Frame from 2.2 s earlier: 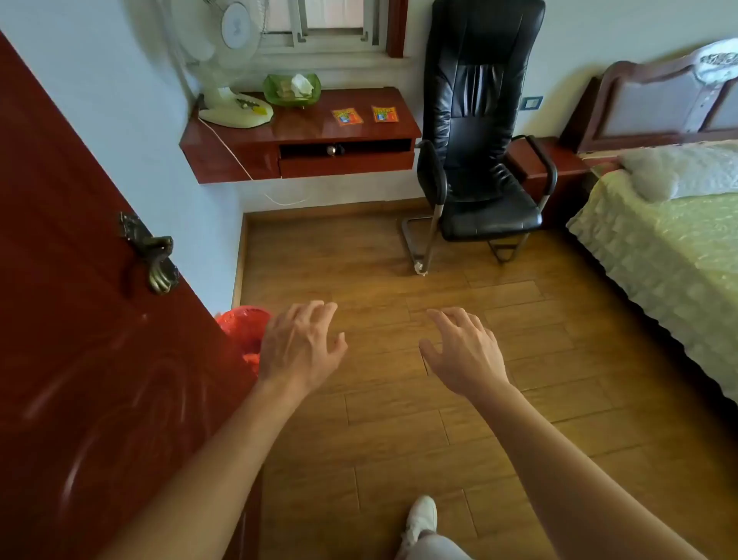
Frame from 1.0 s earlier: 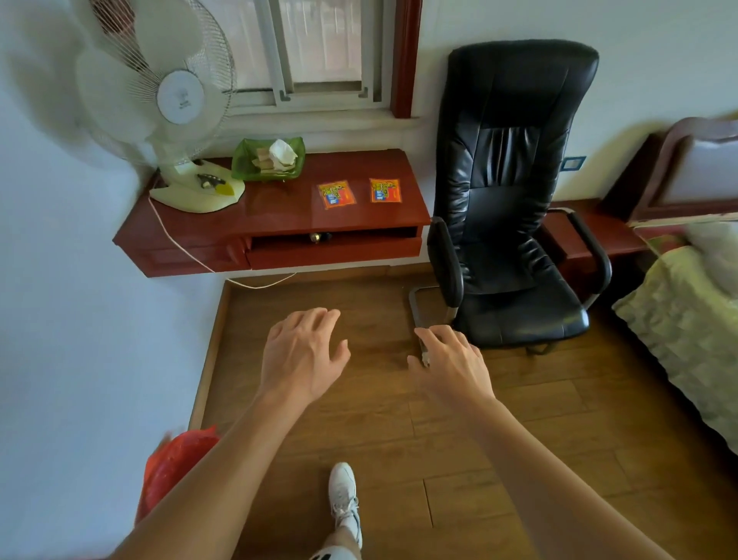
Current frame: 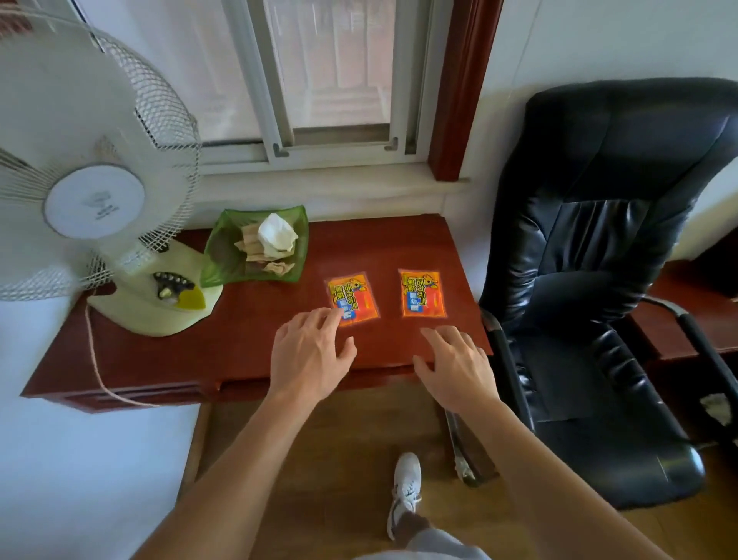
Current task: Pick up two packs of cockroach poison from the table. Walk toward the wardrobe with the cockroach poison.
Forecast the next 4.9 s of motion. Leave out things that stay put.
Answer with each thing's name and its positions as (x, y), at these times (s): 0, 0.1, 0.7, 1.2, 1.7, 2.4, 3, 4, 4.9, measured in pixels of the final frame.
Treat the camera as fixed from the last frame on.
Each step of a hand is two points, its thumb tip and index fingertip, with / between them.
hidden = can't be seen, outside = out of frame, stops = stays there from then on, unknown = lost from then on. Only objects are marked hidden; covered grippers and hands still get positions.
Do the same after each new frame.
orange cockroach poison packet: (353, 299) (353, 299) (353, 299) (353, 299) (354, 298) (360, 277) (368, 218) (460, 235) (714, 388)
orange cockroach poison packet: (422, 293) (422, 293) (422, 293) (422, 293) (419, 293) (422, 285) (434, 224) (530, 278) outside
left hand: (349, 341)/(337, 316) (355, 314)/(342, 294) (346, 272)/(329, 274) (352, 291)/(321, 309) (355, 297)/(335, 315) (359, 276)/(349, 282) (369, 216)/(366, 216) (460, 228)/(460, 227) (718, 376)/(718, 369)
right hand: (417, 357)/(424, 330) (421, 326)/(426, 304) (425, 270)/(427, 259) (424, 278)/(442, 276) (412, 290)/(448, 288) (421, 281)/(428, 282) (438, 216)/(435, 219) (541, 274)/(540, 273) outside

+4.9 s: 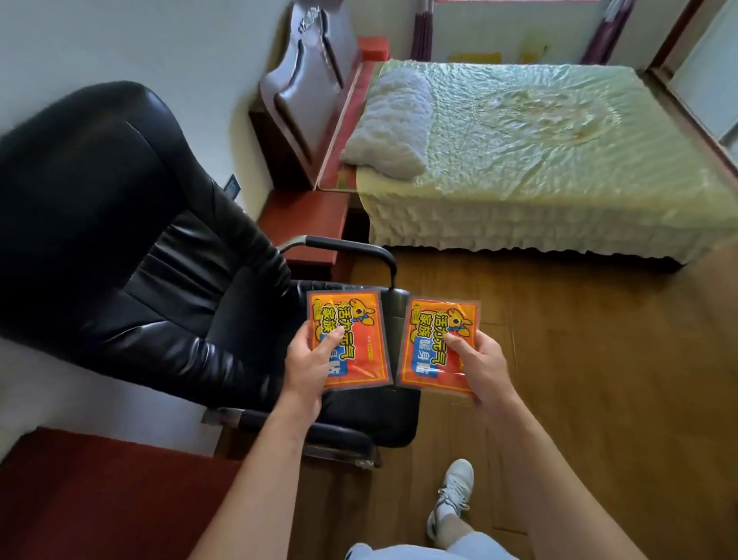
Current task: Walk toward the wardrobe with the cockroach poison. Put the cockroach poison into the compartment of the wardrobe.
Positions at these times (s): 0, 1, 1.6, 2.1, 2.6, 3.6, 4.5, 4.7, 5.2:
orange cockroach poison packet: (349, 339) (560, 177) (686, 116) outside outside outside outside outside outside
orange cockroach poison packet: (439, 345) (630, 197) outside outside outside outside outside outside outside
left hand: (341, 330)/(337, 322) (556, 170)/(547, 170) (686, 112)/(681, 114) outside outside outside outside outside outside
right hand: (447, 333)/(449, 330) (636, 194)/(633, 196) outside outside outside outside outside outside outside

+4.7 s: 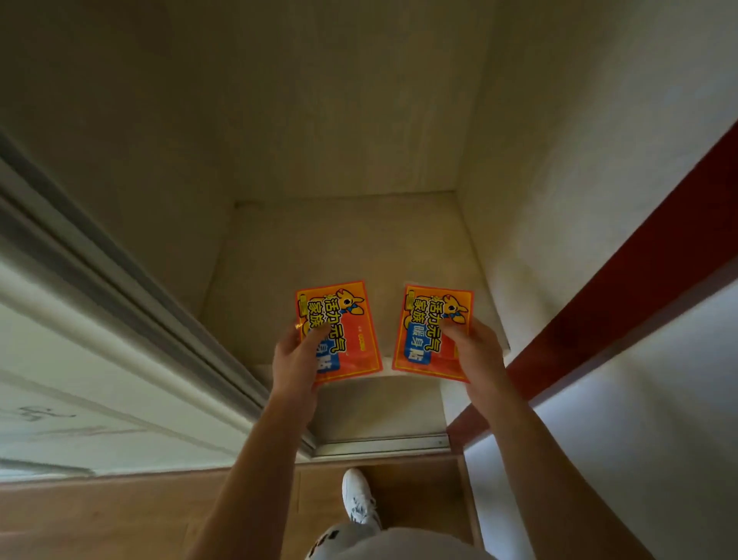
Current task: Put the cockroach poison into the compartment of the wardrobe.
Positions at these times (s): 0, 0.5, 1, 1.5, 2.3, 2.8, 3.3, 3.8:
orange cockroach poison packet: (339, 331) (336, 261) (366, 244) (391, 268) (390, 282) (387, 284) (387, 284) hidden
orange cockroach poison packet: (434, 331) (425, 262) (440, 250) (456, 262) (462, 270) (429, 267) (392, 279) (390, 284)
left hand: (331, 329)/(325, 322) (329, 260)/(328, 250) (359, 248)/(360, 239) (390, 274)/(380, 275) (382, 283)/(358, 285) (363, 350)/(350, 332) (361, 354)/(350, 340) (361, 351)/(352, 345)
right hand: (437, 324)/(433, 319) (430, 255)/(424, 252) (444, 244)/(443, 239) (462, 256)/(458, 251) (470, 261)/(463, 257) (432, 261)/(429, 259) (392, 274)/(397, 274) (391, 277)/(408, 281)

